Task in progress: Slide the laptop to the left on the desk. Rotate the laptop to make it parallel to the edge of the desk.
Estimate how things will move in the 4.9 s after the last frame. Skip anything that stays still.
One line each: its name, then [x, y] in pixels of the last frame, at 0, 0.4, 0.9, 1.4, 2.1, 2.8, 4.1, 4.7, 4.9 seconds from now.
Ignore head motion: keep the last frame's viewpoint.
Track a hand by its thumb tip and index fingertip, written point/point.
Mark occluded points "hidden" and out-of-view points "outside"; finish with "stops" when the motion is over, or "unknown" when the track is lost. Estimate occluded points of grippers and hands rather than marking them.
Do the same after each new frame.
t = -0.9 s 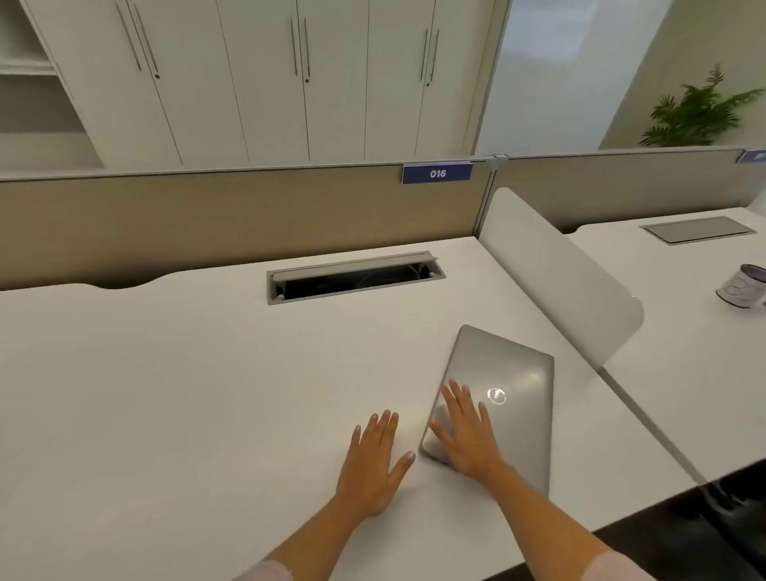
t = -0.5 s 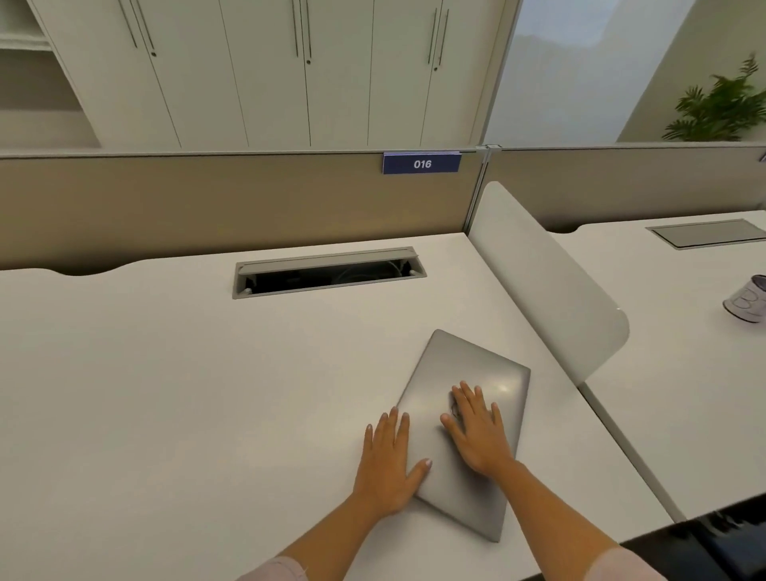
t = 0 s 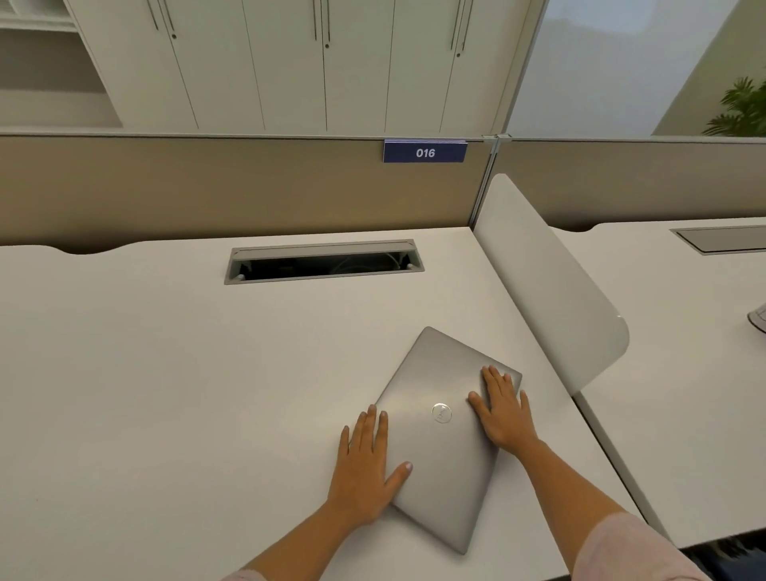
silver Dell laptop: [439, 422] [435, 422] [435, 425] [427, 414] [429, 416] [361, 406] [231, 380] stops
left hand: [408, 459]/[382, 408] [447, 498]/[398, 437] [474, 531]/[412, 444] [439, 521]/[399, 425] [371, 403]/[356, 456] [272, 405]/[283, 441] [170, 366]/[157, 417] [206, 464]/[136, 405] [211, 477]/[141, 402]
right hand: [473, 393]/[486, 369] [474, 388]/[498, 356] [473, 388]/[500, 356] [464, 389]/[503, 363] [459, 394]/[493, 369] [398, 384]/[433, 354] [282, 364]/[327, 344] [282, 360]/[317, 327] [282, 359]/[317, 326]

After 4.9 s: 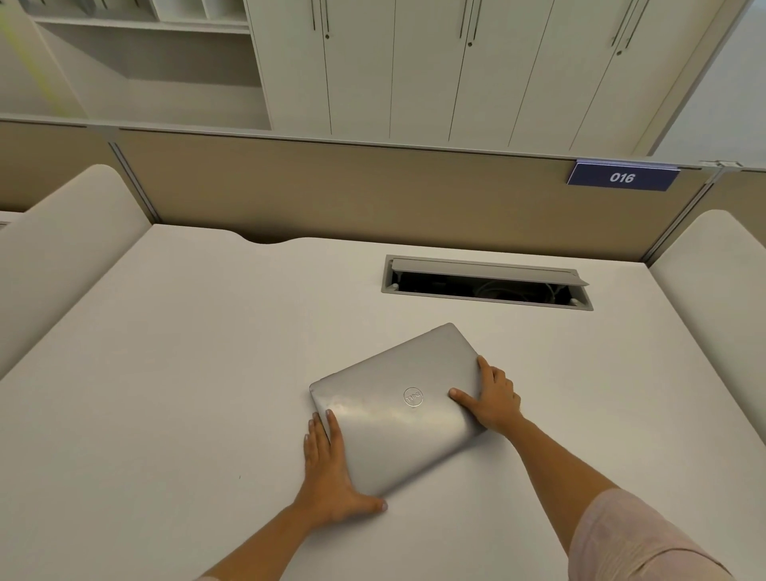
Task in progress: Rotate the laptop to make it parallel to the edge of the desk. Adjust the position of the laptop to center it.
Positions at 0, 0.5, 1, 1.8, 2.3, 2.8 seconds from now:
left hand: [393, 505]/[327, 408] [373, 489]/[331, 388] [344, 470]/[334, 368] [358, 461]/[332, 374] [366, 458]/[337, 376] [362, 457]/[334, 381]
right hand: [449, 389]/[481, 358] [454, 394]/[495, 372] [454, 409]/[503, 396] [445, 458]/[460, 412] [445, 459]/[456, 407] [447, 442]/[458, 403]

